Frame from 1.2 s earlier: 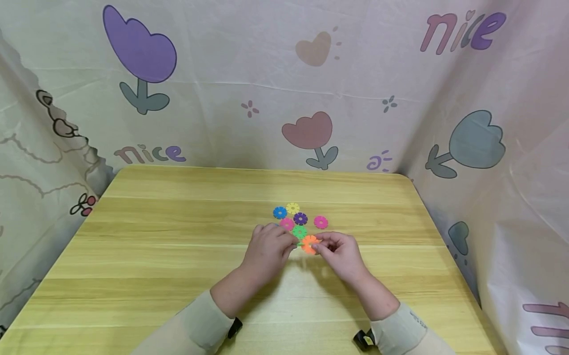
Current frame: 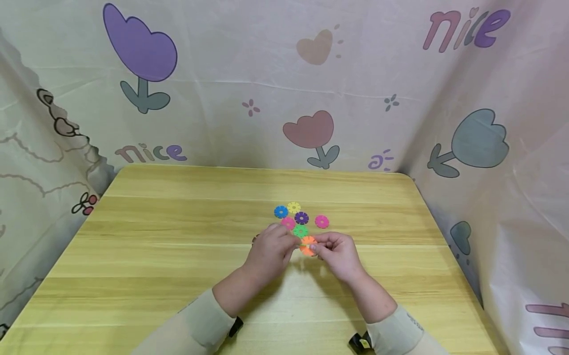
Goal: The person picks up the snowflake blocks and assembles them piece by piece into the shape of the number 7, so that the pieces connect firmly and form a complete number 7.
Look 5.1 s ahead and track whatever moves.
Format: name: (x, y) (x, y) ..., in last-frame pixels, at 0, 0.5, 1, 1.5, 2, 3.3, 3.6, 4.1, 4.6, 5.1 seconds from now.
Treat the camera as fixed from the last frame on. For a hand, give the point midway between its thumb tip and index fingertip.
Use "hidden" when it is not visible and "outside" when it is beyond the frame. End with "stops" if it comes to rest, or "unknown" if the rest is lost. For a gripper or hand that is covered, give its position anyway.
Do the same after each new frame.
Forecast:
chain of brown, yellow, blue and green snowflake blocks: hidden (254, 238) (288, 249) (284, 275) (285, 280) (281, 272) stops
orange snowflake block: (309, 247) (307, 246) (305, 246) (306, 249) (304, 252) (289, 239) stops
left hand: (295, 247) (294, 248) (295, 249) (295, 247) (295, 253) (282, 237) stops
right hand: (305, 245) (304, 246) (303, 245) (300, 242) (297, 245) (318, 221) stops

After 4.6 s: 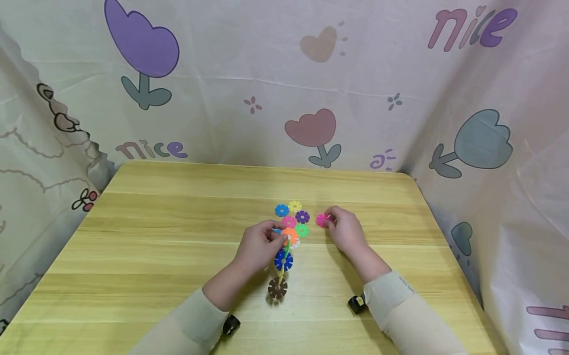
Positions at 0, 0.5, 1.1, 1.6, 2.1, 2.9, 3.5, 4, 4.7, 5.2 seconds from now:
pink snowflake block: (323, 220) (321, 218) (315, 220) (308, 228) (303, 232) (303, 233) stops
right hand: (321, 220) (319, 219) (314, 225) (307, 233) (303, 237) (302, 237) (300, 238) stops

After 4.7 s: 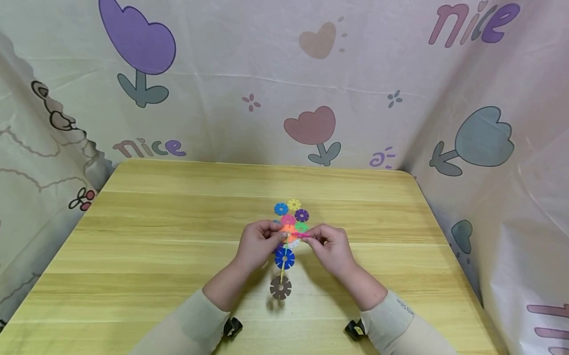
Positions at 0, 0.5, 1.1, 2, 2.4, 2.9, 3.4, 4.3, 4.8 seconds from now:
chain of brown, yellow, blue and green snowflake blocks: (284, 268) (285, 268) (277, 277) (263, 275) (262, 278) (261, 278) (261, 278) stops
pink snowflake block: (300, 235) (298, 233) (295, 238) (280, 237) stops
purple snowflake block: (276, 245) (276, 245) (276, 245) (276, 245) (276, 245) (277, 246) (278, 247) (297, 235) (294, 239)
left hand: (280, 235) (278, 226) (289, 241) (275, 241) stops
right hand: (299, 241) (297, 239) (293, 243) (291, 234) (273, 245) (269, 249) (274, 246) (294, 235) (292, 239)

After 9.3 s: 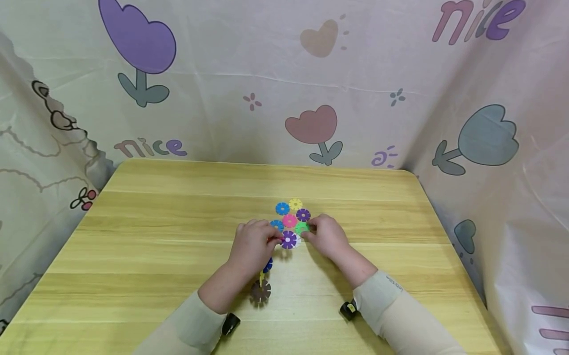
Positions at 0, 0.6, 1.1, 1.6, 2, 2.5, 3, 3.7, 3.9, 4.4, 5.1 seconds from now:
left hand: (277, 242) (279, 243) (278, 243) (276, 242) (274, 240) (273, 239) (272, 239) (275, 239) (276, 240) (278, 239) (286, 235)

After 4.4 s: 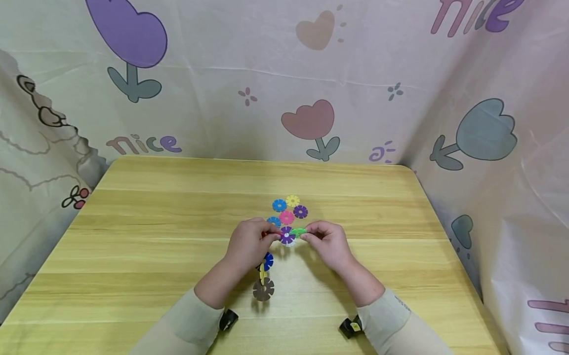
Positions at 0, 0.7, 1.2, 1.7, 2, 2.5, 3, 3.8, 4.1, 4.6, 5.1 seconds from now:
chain of brown, yellow, blue and green snowflake blocks: (264, 275) (254, 278) (243, 283) stops
green snowflake block: (298, 232) (294, 232) (286, 230) (281, 231) stops
right hand: (297, 236) (291, 238) (284, 237) (284, 236) (283, 239) (281, 239) (281, 241) (282, 241) (284, 239) (289, 236) (292, 234)

